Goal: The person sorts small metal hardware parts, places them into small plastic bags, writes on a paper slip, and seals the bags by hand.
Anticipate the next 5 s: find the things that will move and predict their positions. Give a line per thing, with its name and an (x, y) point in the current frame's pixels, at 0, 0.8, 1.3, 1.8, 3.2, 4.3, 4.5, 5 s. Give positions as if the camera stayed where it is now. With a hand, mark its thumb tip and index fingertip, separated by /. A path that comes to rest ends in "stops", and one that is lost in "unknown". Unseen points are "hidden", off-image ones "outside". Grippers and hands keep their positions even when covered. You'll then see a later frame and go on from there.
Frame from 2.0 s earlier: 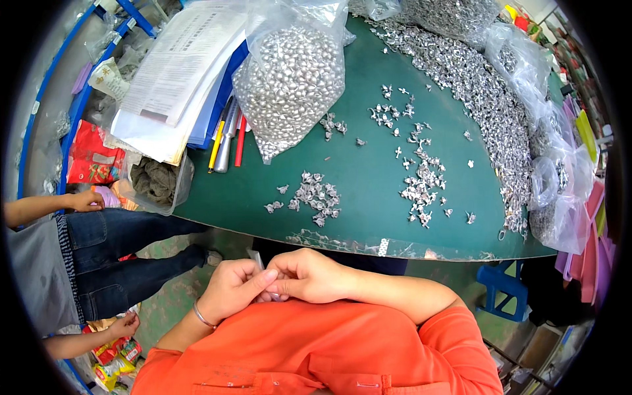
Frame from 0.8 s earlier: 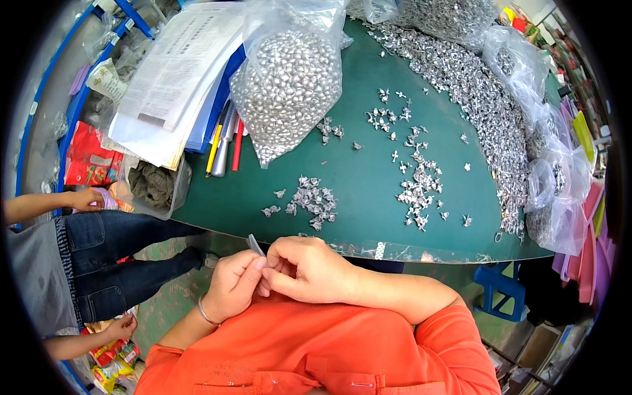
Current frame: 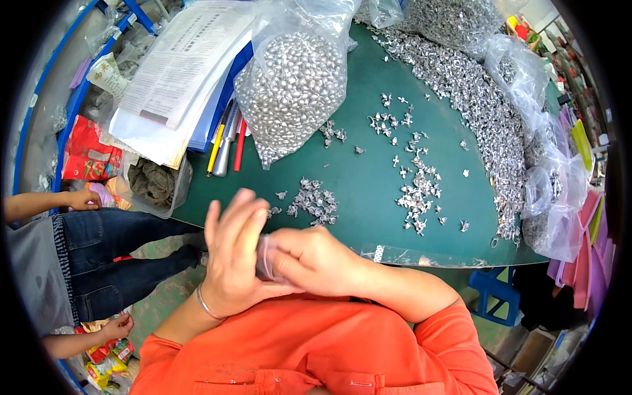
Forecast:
small clear zip bag: (269, 261) (237, 223) (218, 231) (216, 235) (221, 223) (276, 129) (286, 120) (241, 200)
large clear bag of silver beads: (291, 88) (291, 88) (291, 88) (291, 88) (291, 88) (293, 82) (300, 76) (298, 76)
left hand: (284, 263)/(264, 219) (259, 224)/(223, 188) (239, 230)/(209, 197) (233, 231)/(198, 200) (236, 222)/(203, 189) (266, 135)/(254, 122) (273, 125)/(264, 112) (250, 207)/(232, 175)
right hand: (273, 250)/(272, 247) (436, 81)/(431, 81) (516, 49)/(514, 47) (472, 18)/(469, 18) (252, 160)/(243, 148) (300, 7)/(328, 12) outside/(335, 0) (282, 102)/(269, 93)

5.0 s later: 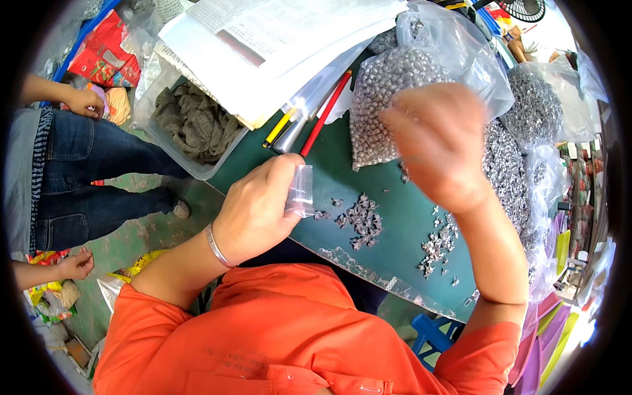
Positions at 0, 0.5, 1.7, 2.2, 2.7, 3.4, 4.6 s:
small clear zip bag: (298, 191) (272, 185) (268, 173) (267, 173) (347, 289) (364, 299) (362, 298)
red pencil: (326, 114) (325, 238) (351, 139) (362, 191) (406, 292) (428, 287) (431, 303)
white paper slip: (336, 105) (336, 105) (339, 97) (322, 145) (403, 260) stops
left hand: (301, 200)/(304, 161) (278, 190)/(272, 153) (277, 175)/(269, 144) (275, 176)/(269, 147) (339, 278)/(363, 266) (359, 287)/(372, 281) (359, 282)/(374, 281)
right hand: (407, 125)/(403, 110) (325, 220)/(321, 214) (328, 138)/(333, 133) (342, 190)/(348, 184) (396, 285)/(405, 280) (413, 269)/(418, 260) (402, 269)/(411, 282)

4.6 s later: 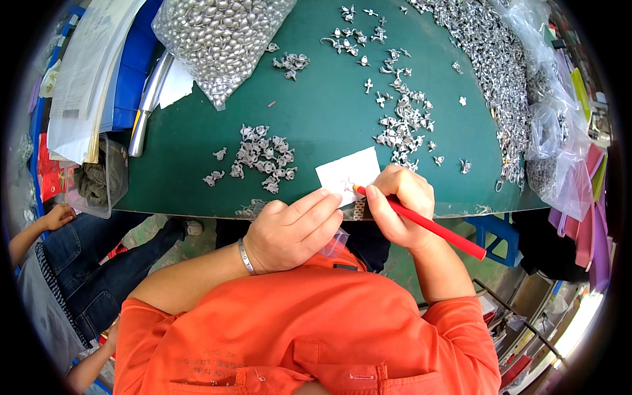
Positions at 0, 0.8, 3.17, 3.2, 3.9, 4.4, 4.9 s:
small clear zip bag: (334, 242) (206, 186) (247, 102) (247, 102) (237, 97) (176, 159) (200, 120)
red pencil: (420, 221) (371, 108) stops
white paper slip: (349, 175) (317, 197) (317, 197) (317, 197) (317, 197) (317, 197) (335, 202)
larger bunch of small metal parts: (264, 156) (264, 156) (228, 42) (230, 44) (182, 127) (165, 170) hidden
left hand: (323, 223)/(337, 215) (213, 190)/(195, 159) (275, 123)/(211, 76) (275, 123)/(211, 76) (266, 113)/(202, 76) (218, 158)/(140, 125) (226, 109)/(158, 69)
right hand: (364, 185)/(385, 197) (306, 155)/(291, 104) outside/(209, 4) outside/(210, 4) outside (309, 140)/(302, 122) (359, 178)/(351, 173)

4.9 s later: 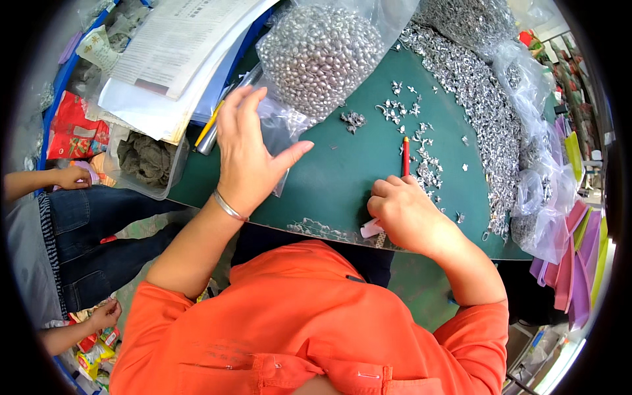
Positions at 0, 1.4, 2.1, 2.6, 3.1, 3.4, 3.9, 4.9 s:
small clear zip bag: (279, 143) (269, 139) (269, 139) (275, 155) (281, 165) (296, 158) (317, 139) (325, 146)
white paper slip: (372, 228) (317, 178) (319, 180) (391, 146) (338, 91) (304, 115) (318, 124) (322, 135)
larger bunch of small metal parts: hidden hidden hidden (267, 174) (274, 180) (294, 170) (304, 165) (325, 157)
left hand: (303, 142)/(265, 89) (309, 187)/(310, 167) (305, 185)/(306, 179) (282, 126)/(278, 99) (285, 146)/(277, 135) (281, 150)/(290, 147) (305, 146)/(316, 136) (314, 143)/(300, 125)
right hand: (382, 217)/(378, 211) (326, 188)/(326, 166) (328, 189)/(327, 179) (394, 148)/(394, 136) (345, 101)/(349, 92) (317, 123)/(321, 107) (337, 128)/(331, 120) (330, 140)/(329, 129)

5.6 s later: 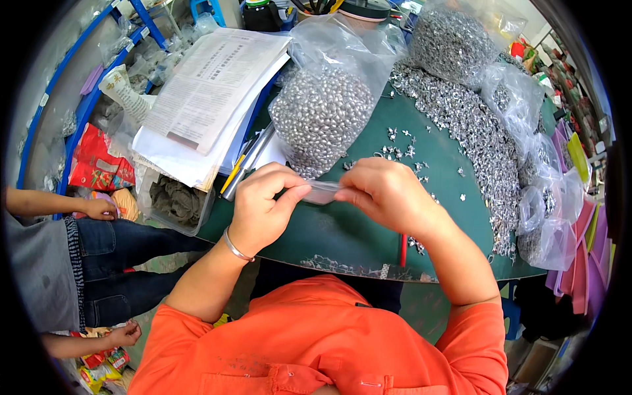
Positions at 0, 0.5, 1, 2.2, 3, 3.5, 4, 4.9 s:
small clear zip bag: (321, 193) (321, 241) (236, 206) (172, 110) stops
white paper slip: (321, 193) (278, 194) (225, 196) (179, 102) stops
larger bunch of small metal parts: hidden hidden (247, 238) (171, 118) stops
smaller bunch of small metal parts: (352, 169) (352, 169) (351, 169) (322, 161) (224, 185) (178, 199) (180, 200) (182, 204)
left hand: (305, 190)/(302, 186) (316, 242)/(305, 240) (232, 213)/(241, 198) (161, 168)/(180, 149) unknown
right hand: (344, 195)/(351, 189) (328, 248)/(342, 248) (349, 167)/(358, 159) (336, 124)/(308, 132) (209, 202)/(203, 187) (212, 196)/(201, 184) (202, 208)/(192, 183) (207, 210)/(202, 174)

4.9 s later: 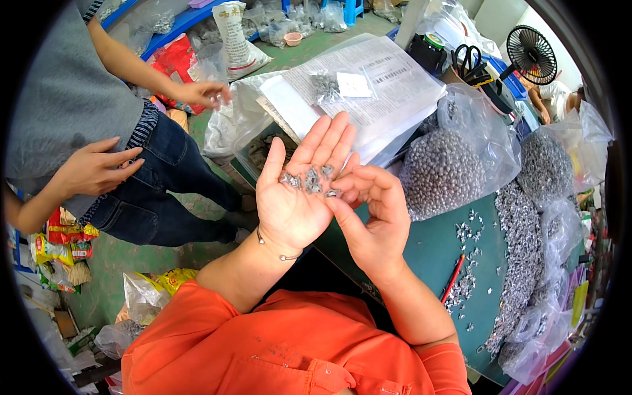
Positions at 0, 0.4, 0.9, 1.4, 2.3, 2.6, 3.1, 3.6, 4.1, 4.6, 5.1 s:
smaller bunch of small metal parts: (310, 181) (325, 204) (299, 185) (274, 166) (313, 200) (315, 200) (315, 199) (314, 199) (298, 194) (286, 179) hidden
left hand: (276, 139)/(327, 114) (325, 165)/(350, 167) (214, 92)/(218, 98) (234, 130)/(286, 105) (273, 154)/(333, 137) (276, 155)/(336, 139) unknown
right hand: (331, 201)/(354, 170) (359, 190)/(379, 174) (347, 205)/(350, 195) (335, 205)/(340, 190) (332, 200)/(347, 185) (335, 207)/(342, 199) (349, 210)/(360, 198) (339, 220)/(343, 209) (363, 127)/(359, 107) (296, 226)/(279, 204) (375, 257)/(372, 250)

